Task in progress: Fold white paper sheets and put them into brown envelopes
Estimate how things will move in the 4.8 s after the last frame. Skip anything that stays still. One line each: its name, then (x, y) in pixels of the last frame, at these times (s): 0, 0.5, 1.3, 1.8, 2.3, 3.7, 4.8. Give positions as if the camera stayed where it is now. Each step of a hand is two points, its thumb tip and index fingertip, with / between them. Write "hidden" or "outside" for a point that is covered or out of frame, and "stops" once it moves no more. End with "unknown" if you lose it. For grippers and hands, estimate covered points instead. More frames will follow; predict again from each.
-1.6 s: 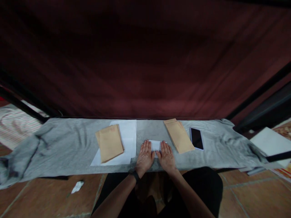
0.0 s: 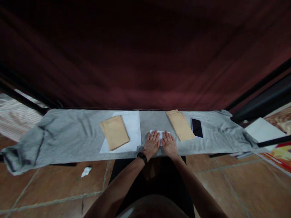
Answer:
left hand: (159, 142)/(160, 134) (158, 142)/(160, 134) (154, 141)/(153, 132) (156, 142)/(156, 134) (154, 142)/(153, 133) (153, 143)/(155, 134) (153, 141)/(151, 132)
right hand: (163, 141)/(163, 133) (159, 139)/(158, 132) (167, 142)/(169, 135) (164, 144)/(165, 136) (165, 135)/(164, 130) (155, 140)/(153, 134) (165, 142)/(165, 134)

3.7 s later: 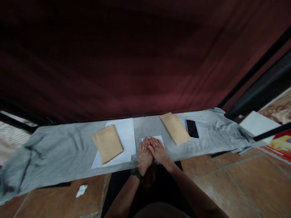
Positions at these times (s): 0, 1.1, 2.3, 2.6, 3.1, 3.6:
left hand: (149, 150)/(151, 141) (149, 148)/(146, 139) (149, 150)/(145, 141) (149, 156)/(144, 147) (147, 163)/(143, 152) (156, 166)/(153, 151)
right hand: (150, 147)/(148, 140) (161, 148)/(160, 139) (158, 147)/(158, 139) (160, 148)/(160, 139) (162, 149)/(162, 140) (155, 155)/(151, 148)

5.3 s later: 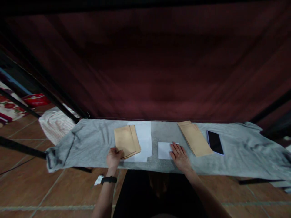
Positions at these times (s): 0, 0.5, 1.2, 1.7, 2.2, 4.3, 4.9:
brown envelope: (125, 142) (138, 143) (151, 150) (157, 159) (161, 161) (167, 178) (145, 156)
left hand: (122, 149)/(117, 150) (139, 156)/(135, 159) (159, 166)/(156, 171) (160, 169)/(163, 150) (158, 169)/(164, 153) (153, 182)/(166, 168) (140, 164)/(142, 148)
right hand: (171, 153)/(171, 145) (164, 152)/(161, 148) (163, 157)/(161, 155) (169, 166)/(165, 163) (175, 165)/(170, 162) unknown

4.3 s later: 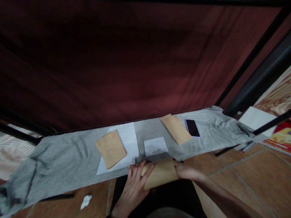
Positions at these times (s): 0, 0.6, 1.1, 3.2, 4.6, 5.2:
folded white paper sheet: (156, 147) (155, 145) (160, 138) (156, 145) hidden hidden
brown envelope: (155, 174) (131, 160) (129, 160) (139, 157) (155, 137) (153, 137)
left hand: (143, 183)/(152, 165) (128, 169)/(127, 153) (126, 172)/(124, 154) (136, 164)/(138, 148) (153, 148)/(149, 145) (148, 151)/(146, 146)

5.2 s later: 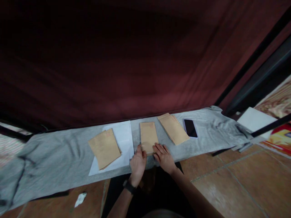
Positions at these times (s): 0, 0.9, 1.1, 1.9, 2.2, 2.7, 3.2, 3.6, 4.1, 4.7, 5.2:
left hand: (144, 152)/(142, 146) (154, 134)/(156, 128) (153, 143)/(155, 136) (149, 160)/(152, 150) (149, 159)/(153, 151) (148, 154)/(151, 151) (145, 154)/(150, 150) (148, 162)/(151, 152) (145, 160)/(146, 152) (149, 147)/(147, 138) (155, 154)/(156, 147)
right hand: (156, 154)/(153, 146) (155, 154)/(152, 146) (155, 155)/(152, 147) (148, 132)/(145, 127) (147, 140)/(145, 133) (157, 155)/(153, 152) (151, 163)/(148, 154) (156, 159)/(154, 151) (158, 158)/(155, 150) (156, 152)/(153, 147) (156, 151)/(153, 156)

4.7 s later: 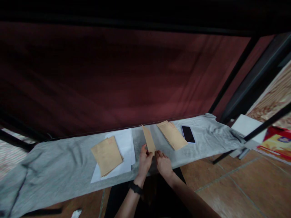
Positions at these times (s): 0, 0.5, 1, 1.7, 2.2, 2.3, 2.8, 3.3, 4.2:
brown envelope: (149, 140) (151, 145) (151, 145) (151, 145) (151, 145) (151, 145) (151, 145) (150, 145) (171, 137)
left hand: (151, 152)/(148, 143) (156, 159)/(157, 152) (155, 149)/(157, 142) (154, 145)/(155, 138) (154, 168)/(157, 158) (154, 170)/(156, 159) (155, 172)/(156, 161) (154, 173)/(156, 160) (137, 167)/(133, 157)
right hand: (157, 157)/(154, 153) (157, 156)/(154, 162) (157, 163)/(156, 153) (157, 165)/(155, 155) (162, 159)/(162, 151) (162, 159)/(163, 151) (160, 155)/(160, 148) (161, 151)/(163, 150) (157, 161)/(154, 155)

